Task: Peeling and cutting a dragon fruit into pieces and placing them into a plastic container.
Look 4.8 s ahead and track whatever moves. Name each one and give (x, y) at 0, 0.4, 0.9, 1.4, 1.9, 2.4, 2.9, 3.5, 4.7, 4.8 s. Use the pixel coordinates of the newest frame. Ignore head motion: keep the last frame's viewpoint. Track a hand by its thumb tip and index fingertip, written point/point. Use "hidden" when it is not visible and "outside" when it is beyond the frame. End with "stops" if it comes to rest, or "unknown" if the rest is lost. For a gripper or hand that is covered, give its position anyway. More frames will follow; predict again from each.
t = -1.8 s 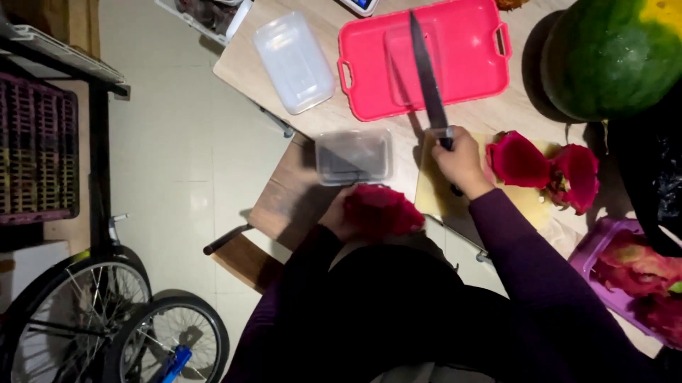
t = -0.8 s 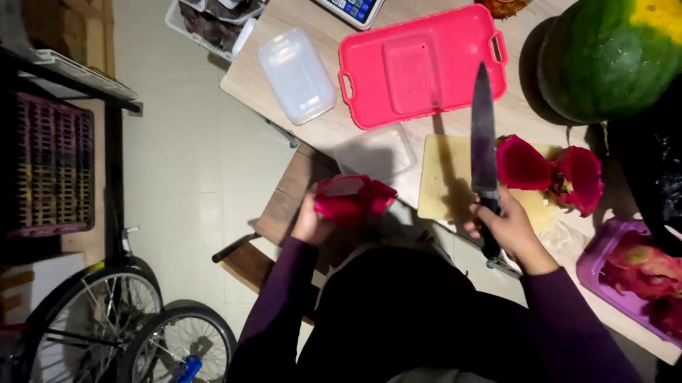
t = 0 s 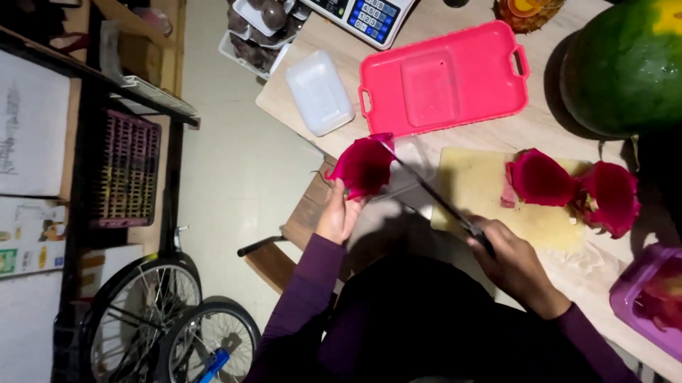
large kitchen knife with black handle: (437, 198) (439, 212) (438, 212) (438, 203) (422, 210) (421, 208) (428, 218) (433, 218) (417, 220) (417, 220)
red dragon fruit wedge: (362, 167) (371, 177) (372, 181) (371, 176) (365, 166) (365, 168) (377, 170) (379, 179) (365, 160) (365, 161)
left hand: (335, 174)/(353, 161) (359, 191)/(348, 164) (363, 192)/(353, 171) (359, 176)/(359, 170) (350, 176)/(347, 157) (351, 178)/(351, 161) (363, 180)/(361, 167) (370, 176)/(367, 175) (331, 191)/(348, 148) (333, 192)/(349, 150)
right hand: (462, 234)/(467, 220) (480, 254)/(473, 235) (468, 244)/(462, 224) (460, 236)/(456, 213) (463, 247)/(455, 227) (460, 250)/(452, 226) (451, 250)/(442, 224) (456, 250)/(447, 223) (470, 271)/(460, 241) (470, 269)/(459, 242)

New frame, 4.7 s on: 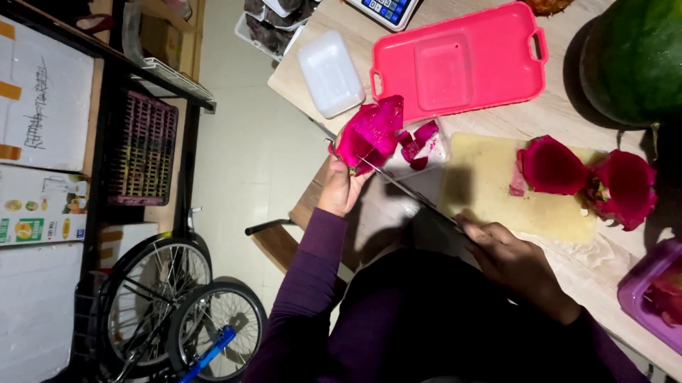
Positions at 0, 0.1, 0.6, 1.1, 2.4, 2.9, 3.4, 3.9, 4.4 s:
large kitchen knife with black handle: (419, 198) (419, 198) (424, 202) (428, 201) (432, 202) (437, 208) (434, 209) (438, 208) (467, 196)
red dragon fruit wedge: (369, 135) (369, 136) (373, 144) (378, 155) (376, 152) (379, 152) (383, 160) (385, 171) (359, 148)
left hand: (334, 163)/(353, 124) (335, 165)/(354, 125) (356, 154)/(351, 139) (369, 150)/(364, 148) (343, 162)/(367, 151) (345, 159)/(370, 154) (359, 166)/(374, 166) (367, 164)/(374, 168) (332, 143)/(345, 141)
right hand: (469, 250)/(460, 219) (469, 248)/(459, 221) (464, 244)/(447, 218) (474, 248)/(452, 218) (481, 233)/(460, 215) (468, 246)/(454, 219) (462, 251)/(455, 228) (471, 253)/(464, 238) (478, 234)/(484, 215)

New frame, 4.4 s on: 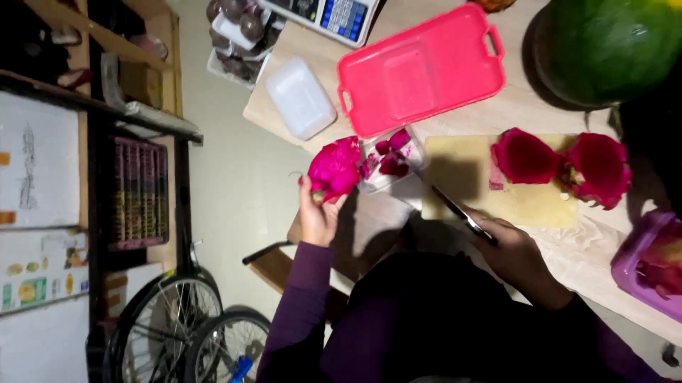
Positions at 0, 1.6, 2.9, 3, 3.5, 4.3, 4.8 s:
large kitchen knife with black handle: (445, 200) outside outside outside (578, 213) (567, 221) (561, 219)
red dragon fruit wedge: (336, 168) outside outside stops
red dragon fruit wedge: (525, 157) (525, 157) (513, 161) (510, 168) (480, 204) (486, 194) (468, 170)
left hand: (306, 169)/(320, 164) outside (521, 167)/(511, 171) (511, 174)/(504, 181) (439, 196)/(446, 195) (446, 161)/(456, 160) (435, 177)/(441, 179)
right hand: (462, 236)/(465, 217) outside outside outside (592, 270)/(595, 259) (577, 269)/(583, 275) (576, 268)/(583, 273)

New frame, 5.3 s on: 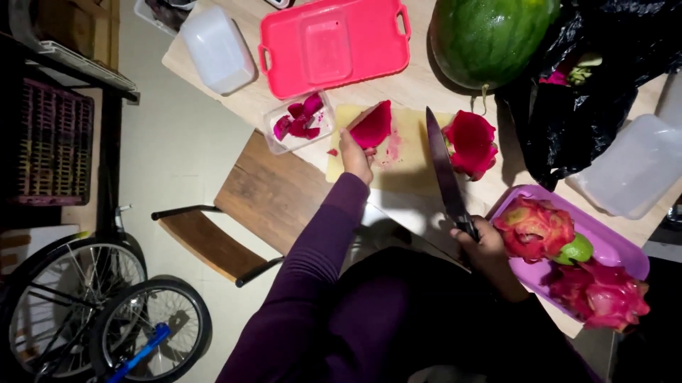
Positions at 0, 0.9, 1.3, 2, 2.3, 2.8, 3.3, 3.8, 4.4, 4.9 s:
large kitchen knife with black handle: (448, 183) (498, 111) (499, 69) (540, 71) (526, 79) (510, 81) (526, 95) (543, 94) (554, 95) (528, 171)
red dragon fruit wedge: (371, 126) (388, 138) (404, 152) (411, 151) (410, 155) (415, 163) (421, 173) (434, 173) (437, 164) (411, 150)
left hand: (342, 127)/(356, 134) (351, 122)/(379, 124) (355, 135)/(388, 129) (366, 143)/(388, 116) (370, 147)/(394, 120) (376, 152)/(399, 126) (377, 148)/(406, 139) (387, 145)/(424, 151) (396, 146)/(430, 138) (370, 144)/(408, 122)
right hand: (453, 231)/(458, 231) (462, 164)/(465, 177) (454, 129)/(463, 133) (468, 146)/(474, 138) (465, 155)/(473, 144) (460, 165)/(474, 159) (472, 180)/(484, 167) (483, 175)/(500, 162) (510, 173)/(520, 167) (595, 222)/(582, 184)

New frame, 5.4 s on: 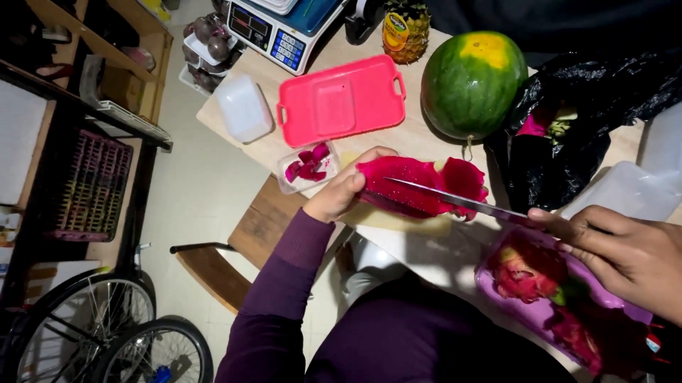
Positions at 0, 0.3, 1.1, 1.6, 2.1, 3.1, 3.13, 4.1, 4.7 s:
large kitchen knife with black handle: (492, 211) (487, 210) (482, 222) (423, 186) (331, 182) (324, 198) (326, 196) (299, 197) (309, 202)
red dragon fruit wedge: (403, 185) (405, 187) (397, 196) (325, 180) (280, 166) (279, 179) (277, 180) (268, 161) (274, 165)
left hand: (364, 179)/(400, 162) (368, 182)/(401, 164) (360, 186)/(391, 174) (311, 193)/(307, 178) (269, 173)/(264, 163) (268, 165)/(273, 174) (267, 165)/(272, 174) (245, 169)/(255, 159) (255, 170)/(257, 161)
right hand: (572, 243)/(539, 215) (582, 243)/(531, 214) (564, 264)/(502, 216) (480, 230)/(454, 197) (368, 214)/(364, 203) (344, 224)/(341, 216) (345, 223)/(343, 213) (332, 231)/(325, 211) (332, 233)/(323, 212)

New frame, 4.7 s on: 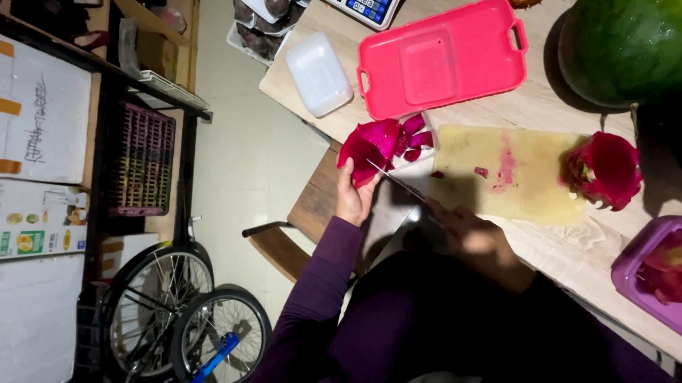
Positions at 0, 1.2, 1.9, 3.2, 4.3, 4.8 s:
large kitchen knife with black handle: (416, 193) (425, 190) (458, 166) (464, 156) (493, 147) (480, 155)
red dragon fruit wedge: (369, 149) (380, 158) (326, 167) (328, 186) (327, 197) (326, 196)
left hand: (349, 155)/(347, 144) (369, 144)/(371, 152) (306, 157)/(315, 166) (307, 182)/(317, 177) (304, 194)/(315, 190) (302, 192)/(314, 188)
right hand: (446, 229)/(432, 204) (457, 220)/(438, 195) (474, 196)/(487, 187) (489, 174)/(477, 154) (521, 170)/(503, 145) (503, 176)/(489, 159)

